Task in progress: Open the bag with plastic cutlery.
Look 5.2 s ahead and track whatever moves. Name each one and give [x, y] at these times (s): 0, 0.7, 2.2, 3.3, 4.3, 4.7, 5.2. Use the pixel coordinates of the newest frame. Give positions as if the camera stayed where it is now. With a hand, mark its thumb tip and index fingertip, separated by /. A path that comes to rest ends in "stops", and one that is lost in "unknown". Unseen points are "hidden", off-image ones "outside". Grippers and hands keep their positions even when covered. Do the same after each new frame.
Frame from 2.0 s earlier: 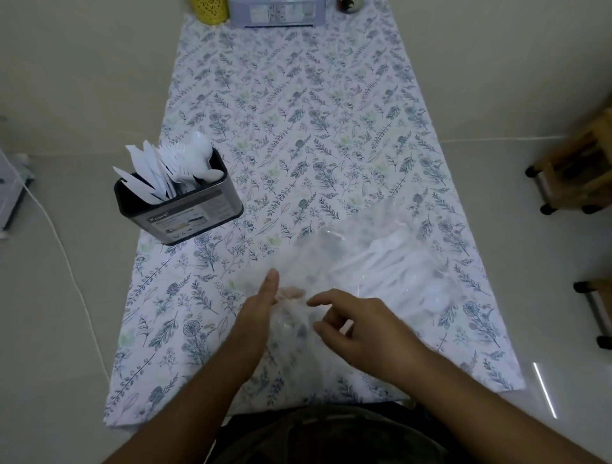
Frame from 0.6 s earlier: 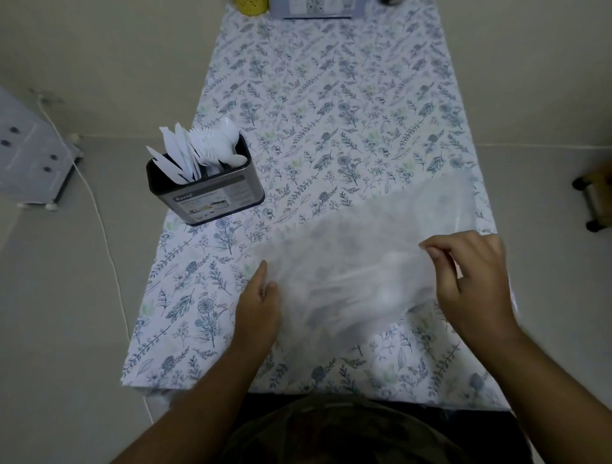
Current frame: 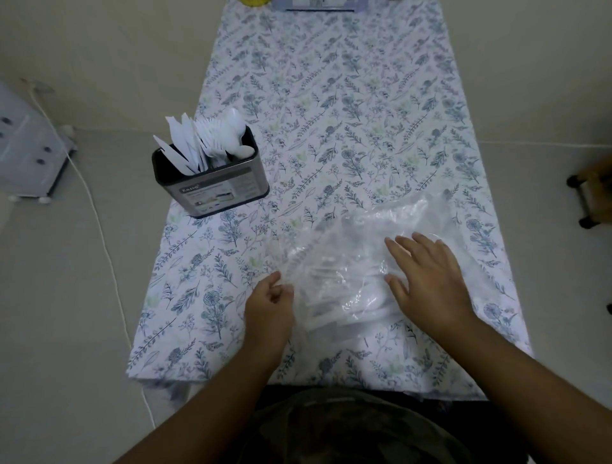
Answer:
clear plastic bag: [368, 273] [369, 269] [386, 255] [383, 253] [401, 225] [405, 243] [401, 267]
bunch of white plastic forks: [344, 292] [326, 293] [319, 284] [341, 267] [251, 268] [254, 248] [259, 259]
left hand: [289, 285]/[280, 269] [277, 275]/[288, 276] [302, 285]/[316, 264] [336, 284]/[339, 279] [258, 296]/[243, 295] [296, 281]/[266, 249] [344, 333]/[344, 290]
right hand: [390, 276]/[392, 243] [384, 260]/[384, 252] [336, 283]/[335, 296] [353, 278]/[355, 260] [363, 291]/[366, 246] [398, 346]/[392, 287] [429, 370]/[432, 319]

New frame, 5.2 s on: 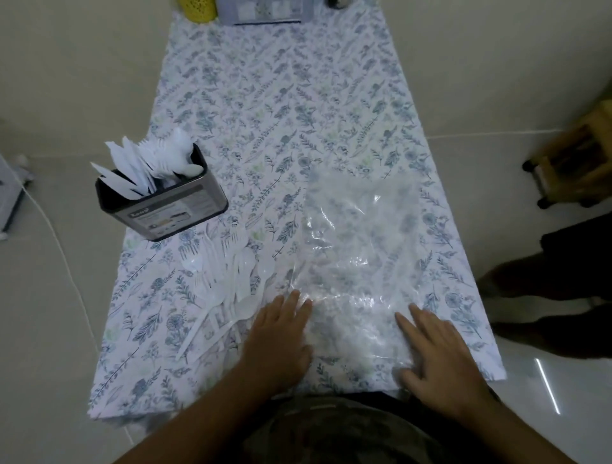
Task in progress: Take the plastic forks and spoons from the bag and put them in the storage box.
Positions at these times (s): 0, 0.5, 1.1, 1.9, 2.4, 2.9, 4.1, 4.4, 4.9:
clear plastic bag: [361, 268] [354, 260] [352, 247] stops
bunch of white plastic knives: hidden hidden hidden [276, 312] hidden hidden [251, 287] [256, 294] [274, 281]
left hand: [311, 342]/[309, 298] [332, 333]/[324, 282] [230, 329]/[225, 312] [239, 311]/[237, 312] [218, 261]/[208, 269] [216, 262]/[212, 272] [219, 257]/[222, 268] [240, 275]/[244, 284] [201, 268]/[188, 276]
right hand: [397, 366]/[396, 316] [357, 332]/[350, 293] [349, 345]/[332, 306] [267, 300]/[269, 323] [279, 297]/[282, 281] [273, 287]/[273, 274] [251, 281]/[238, 289] [254, 282]/[240, 290] [274, 288]/[264, 300]

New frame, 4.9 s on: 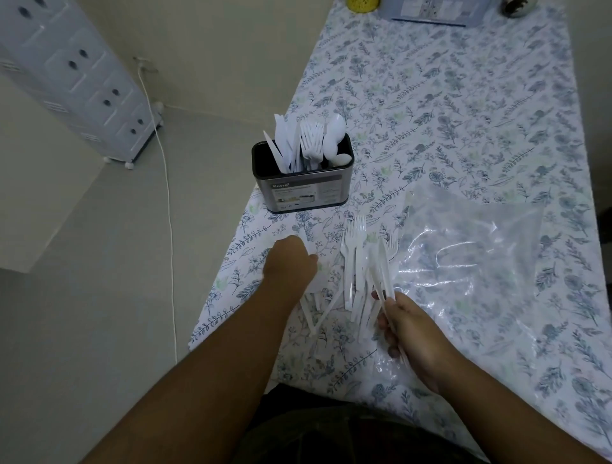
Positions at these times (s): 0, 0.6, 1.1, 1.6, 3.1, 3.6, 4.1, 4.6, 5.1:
bunch of white plastic knives: [387, 292] [403, 290] [408, 304] [406, 316] [442, 330] [439, 339] [429, 342] [387, 338] [399, 331]
bunch of white plastic forks: [357, 263] [357, 263] [357, 263] [357, 263] [343, 265] [338, 259] [343, 263] stops
left hand: [313, 253]/[300, 257] [392, 284]/[393, 307] [290, 273]/[275, 255] [334, 298]/[325, 300] [386, 331]/[379, 289] [368, 302]/[336, 261] [372, 326]/[346, 275] [376, 345]/[378, 326] [391, 338]/[397, 353]
right hand: [387, 299]/[372, 307] [391, 282]/[376, 283] [399, 313]/[387, 301] [407, 302]/[387, 300] [428, 346]/[424, 327] [428, 342]/[419, 327] [417, 345]/[407, 331] [381, 329]/[366, 313] [394, 331]/[373, 329]

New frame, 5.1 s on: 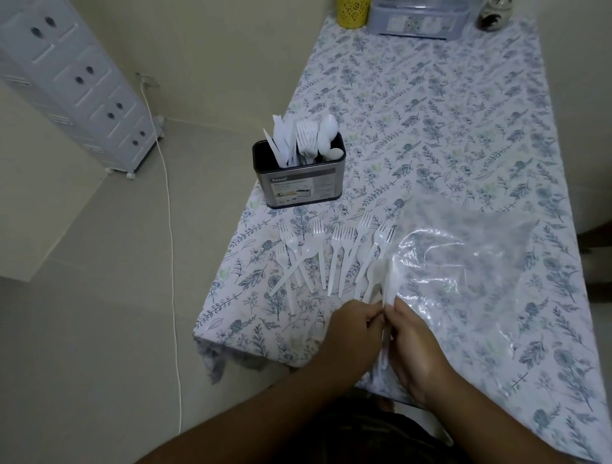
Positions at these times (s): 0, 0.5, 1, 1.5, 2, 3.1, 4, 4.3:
bunch of white plastic knives: [389, 306] [435, 251] [409, 260] [254, 110] [256, 135] [257, 148] stops
left hand: [382, 311]/[388, 326] [421, 257]/[429, 245] [399, 267]/[400, 255] [242, 127]/[240, 112] [247, 148]/[248, 139] [301, 233]/[294, 244] [291, 222]/[283, 230] [352, 256]/[338, 257]
right hand: [385, 307]/[366, 307] [432, 259]/[420, 262] [409, 273]/[406, 280] [254, 127]/[255, 131] [251, 146]/[260, 140] [326, 266]/[326, 250] [363, 269]/[351, 270] [332, 275]/[327, 263]

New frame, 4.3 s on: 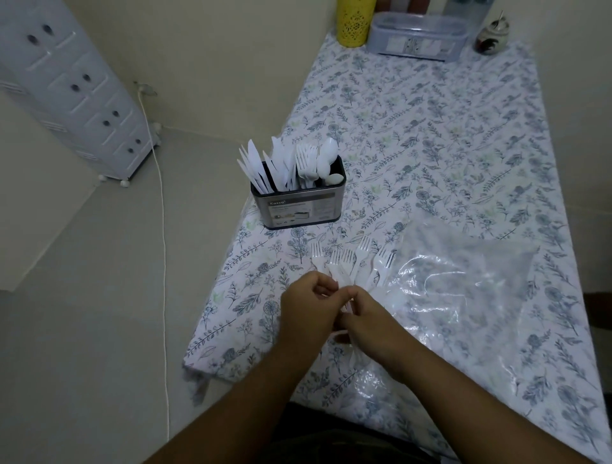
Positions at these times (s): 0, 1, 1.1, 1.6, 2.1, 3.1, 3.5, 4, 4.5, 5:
bunch of white plastic forks: [344, 273] [384, 304] [383, 306] [393, 323] [383, 316] [394, 311] [406, 319] [407, 314] [415, 321] [412, 320]
white plastic spoon: hidden hidden hidden hidden hidden hidden hidden hidden [392, 303] [396, 287]
left hand: [353, 289]/[338, 288] [377, 296]/[374, 289] [380, 298]/[377, 290] [339, 286]/[332, 278] [382, 308]/[381, 302] [393, 317]/[401, 314] [357, 278]/[351, 270] [373, 301]/[379, 297] [367, 286]/[360, 278] [397, 303]/[391, 294]
right hand: [332, 307]/[327, 294] [380, 291]/[377, 300] [381, 294]/[373, 305] [394, 314]/[377, 320] [391, 300]/[377, 306] [396, 301]/[387, 315] [403, 309]/[398, 320] [401, 298]/[394, 303] [412, 315]/[405, 308] [409, 312]/[403, 306]

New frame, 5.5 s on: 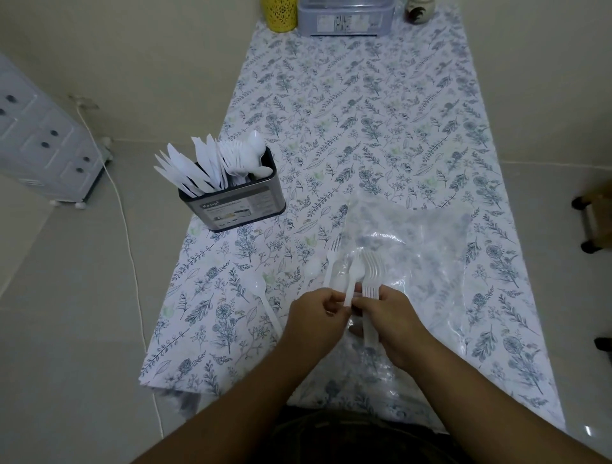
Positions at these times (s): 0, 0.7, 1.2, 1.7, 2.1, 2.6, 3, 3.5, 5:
bunch of white plastic forks: [370, 298] [369, 300] [372, 310] [355, 290] [358, 289] [339, 288] [315, 281] [253, 205] [234, 161]
white plastic spoon: [352, 284] hidden hidden hidden hidden hidden hidden [326, 311] [326, 311]
left hand: [351, 305]/[349, 296] [362, 308]/[361, 314] [329, 268]/[321, 276] [340, 271]/[344, 273] [353, 280]/[352, 267] [327, 283]/[335, 296] [303, 278]/[305, 266] [246, 211]/[248, 200] [226, 175]/[225, 153]
right hand: [354, 300]/[346, 289] [354, 293]/[348, 298] [356, 301]/[349, 305] [347, 276]/[338, 279] [363, 281]/[334, 289] [342, 283]/[324, 296] [318, 276]/[298, 285] [254, 209]/[255, 232] [243, 173]/[255, 174]

